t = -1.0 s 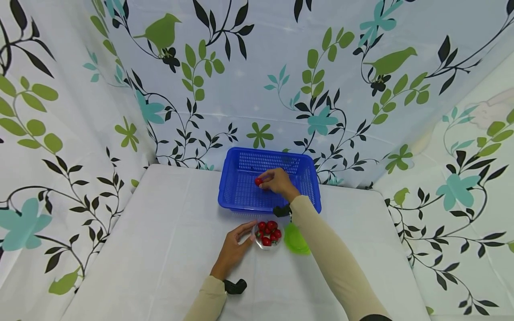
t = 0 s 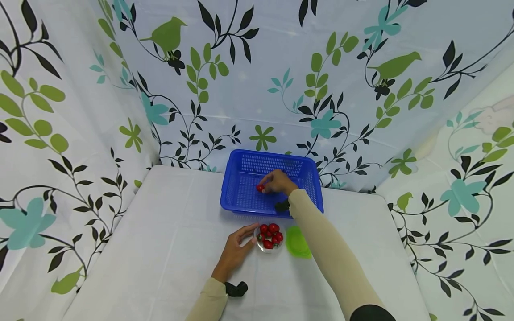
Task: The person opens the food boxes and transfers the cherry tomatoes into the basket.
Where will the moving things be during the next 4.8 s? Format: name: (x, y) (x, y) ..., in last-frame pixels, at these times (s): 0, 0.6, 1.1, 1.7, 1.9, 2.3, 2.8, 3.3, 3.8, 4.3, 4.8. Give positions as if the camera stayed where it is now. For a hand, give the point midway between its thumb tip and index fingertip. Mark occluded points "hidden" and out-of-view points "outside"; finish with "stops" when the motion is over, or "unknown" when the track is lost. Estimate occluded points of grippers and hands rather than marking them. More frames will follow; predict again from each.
right hand: (258, 189) (259, 190) (260, 191) (260, 187) (258, 183) (255, 180) (257, 186) (262, 195) (266, 208) (267, 219) (269, 223)

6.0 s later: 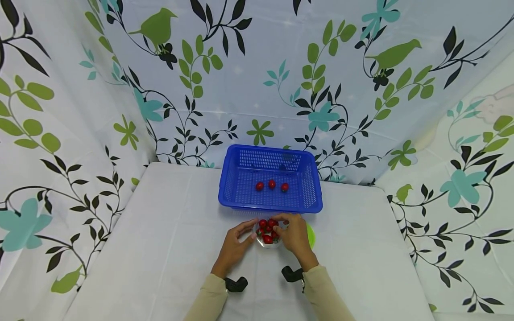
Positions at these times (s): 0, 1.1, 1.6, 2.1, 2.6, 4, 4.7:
red cherry tomato: (272, 223) (268, 228) (268, 226) (270, 225) (269, 223) (272, 200) (276, 191)
right hand: (269, 222) (263, 228) (264, 226) (265, 226) (264, 223) (268, 200) (271, 191)

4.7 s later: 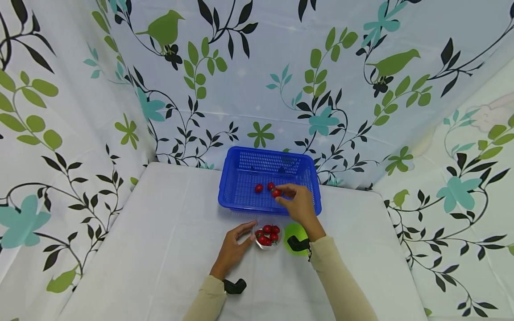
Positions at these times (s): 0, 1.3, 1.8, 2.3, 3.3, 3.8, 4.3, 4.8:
red cherry tomato: (276, 193) (280, 181) (279, 178) (278, 174) (280, 176) (281, 177) (280, 180) (281, 183)
right hand: (271, 193) (276, 181) (276, 179) (275, 174) (277, 177) (277, 177) (277, 180) (278, 182)

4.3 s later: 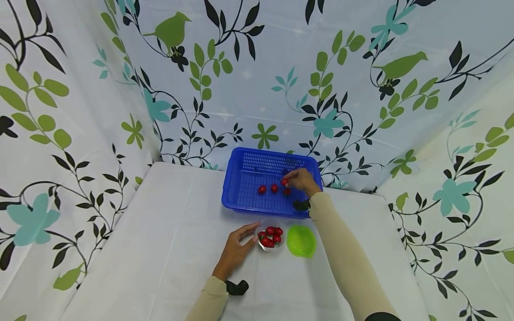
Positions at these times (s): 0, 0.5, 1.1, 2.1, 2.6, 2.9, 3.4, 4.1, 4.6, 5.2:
red cherry tomato: (284, 182) (284, 184) (284, 186) (283, 194) stops
right hand: (281, 182) (282, 184) (281, 186) (279, 180) (277, 179) (278, 187) (278, 203) (274, 224) (269, 233) (262, 238)

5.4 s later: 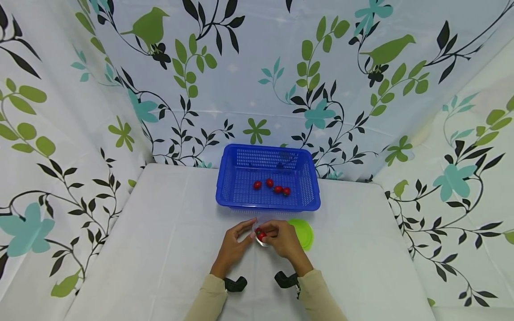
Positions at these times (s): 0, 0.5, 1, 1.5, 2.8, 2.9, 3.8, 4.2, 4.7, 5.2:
red cherry tomato: (262, 236) (260, 233) (261, 232) (266, 226) (267, 199) (267, 196) (267, 185) (267, 180) (270, 175) (272, 173)
right hand: (257, 234) (255, 231) (256, 232) (260, 225) (261, 198) (261, 196) (263, 183) (263, 178) (266, 174) (268, 172)

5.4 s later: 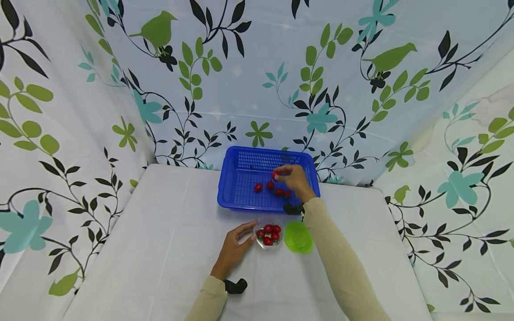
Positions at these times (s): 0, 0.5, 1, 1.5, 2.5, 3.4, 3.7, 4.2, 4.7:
right hand: (271, 174) (272, 174) (273, 177) (273, 180) (273, 177) (273, 183) (273, 194) (269, 213) (263, 226)

